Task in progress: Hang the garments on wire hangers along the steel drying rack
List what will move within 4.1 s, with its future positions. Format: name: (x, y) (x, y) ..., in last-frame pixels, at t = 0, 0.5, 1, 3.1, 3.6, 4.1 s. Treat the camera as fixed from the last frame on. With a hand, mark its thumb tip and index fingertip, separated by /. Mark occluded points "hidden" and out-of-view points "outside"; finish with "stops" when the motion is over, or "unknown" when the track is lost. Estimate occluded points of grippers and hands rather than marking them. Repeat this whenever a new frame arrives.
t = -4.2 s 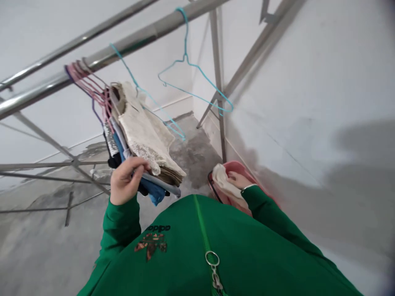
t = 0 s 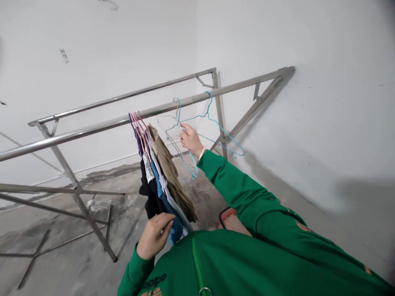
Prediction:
olive brown garment: (172, 173) (172, 173) (172, 173) (268, 214) (343, 234) (248, 237)
light gray garment: (167, 193) (167, 193) (167, 193) (167, 193) (181, 175) (167, 169)
turquoise wire hanger: (204, 131) (232, 122) (257, 137) stops
pale beige wire hanger: (199, 130) (231, 122) (257, 135) stops
left hand: (171, 221)/(177, 219) (172, 210)/(179, 205) (171, 201)/(178, 197) (154, 209)/(155, 199) (152, 204)/(148, 185) (148, 176)/(139, 163)

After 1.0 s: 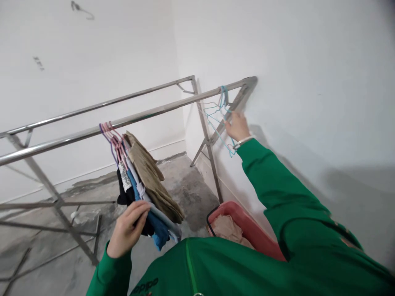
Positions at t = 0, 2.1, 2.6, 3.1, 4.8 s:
olive brown garment: (151, 177) (239, 217) (303, 231) (230, 239) (230, 239)
light gray garment: (154, 210) (154, 210) (154, 185) (141, 178) (203, 224)
left hand: (144, 212)/(151, 208) (127, 222)/(128, 212) (125, 217)/(121, 198) (122, 187)/(115, 174) (185, 231)/(181, 222)
right hand: (225, 122)/(227, 114) (253, 202)/(253, 203) (302, 207)/(298, 210) (219, 223)/(216, 219) (215, 214)/(211, 221)

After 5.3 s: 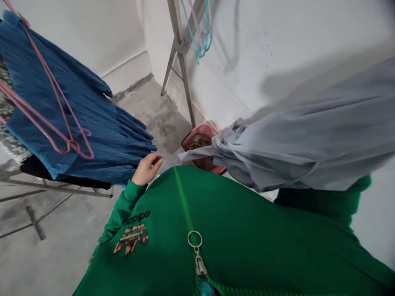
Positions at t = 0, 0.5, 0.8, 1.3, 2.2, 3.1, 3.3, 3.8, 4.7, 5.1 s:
light gray garment: (188, 147) (199, 147) (198, 142) (198, 142) (198, 142) (198, 142) (198, 142) (198, 142) hidden hidden
blue garment: (74, 115) (74, 115) (82, 124) (93, 128) (124, 150) hidden hidden hidden (167, 150) (167, 150)
black top with white lace: (25, 156) (25, 156) (25, 156) (25, 156) (25, 156) (25, 156) (25, 156) (25, 156) (63, 128) (68, 132)
left hand: (162, 161)/(162, 159) (123, 170)/(126, 166) (34, 164)/(33, 147) (74, 134)/(70, 144) (140, 163)/(140, 171) (165, 167)/(165, 166) (163, 169)/(163, 168) (159, 171)/(159, 169) (46, 114)/(4, 94) (67, 132)/(48, 132)

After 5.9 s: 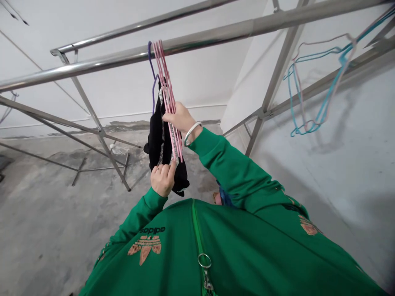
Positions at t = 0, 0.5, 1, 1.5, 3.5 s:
black top with white lace: (173, 164) (176, 149) (178, 165) (183, 187) (243, 204)
bunch of pink hangers: (170, 107) (183, 111) (197, 108) (266, 91) (316, 88)
left hand: (171, 170)/(175, 161) (170, 145)/(173, 140) (179, 155)/(181, 154) (182, 176)/(186, 173) (150, 147)/(153, 143)
right hand: (163, 116)/(167, 111) (175, 104)/(173, 98) (191, 98)/(188, 90) (264, 85)/(265, 75) (255, 196)/(255, 193)

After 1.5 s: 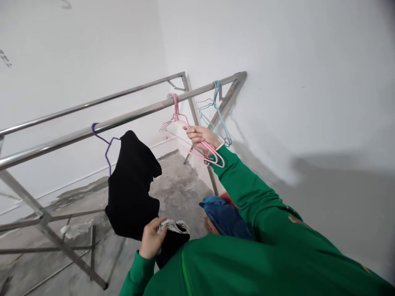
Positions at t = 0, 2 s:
black top with white lace: (173, 237) (231, 220)
bunch of pink hangers: (190, 136) (210, 132)
left hand: (166, 225)/(169, 219) (118, 214)/(121, 208)
right hand: (189, 131)/(186, 127) (233, 207)/(232, 204)

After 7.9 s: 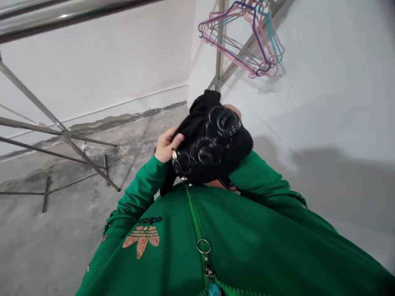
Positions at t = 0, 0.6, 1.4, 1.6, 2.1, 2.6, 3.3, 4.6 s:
black top with flower pattern: (210, 140) (180, 151) (158, 148) (163, 146) (163, 148) (160, 144) (152, 136) (176, 137)
purple wire hanger: (238, 37) (238, 37) (238, 37) (238, 37) (242, 30) (241, 4) (198, 124) (189, 127)
left hand: (182, 134)/(184, 128) (160, 138)/(155, 138) (122, 126)/(118, 130) (129, 127)/(124, 129) (152, 128)/(150, 134) (150, 125)/(148, 129) (149, 112)/(148, 114) (156, 134)/(154, 130)

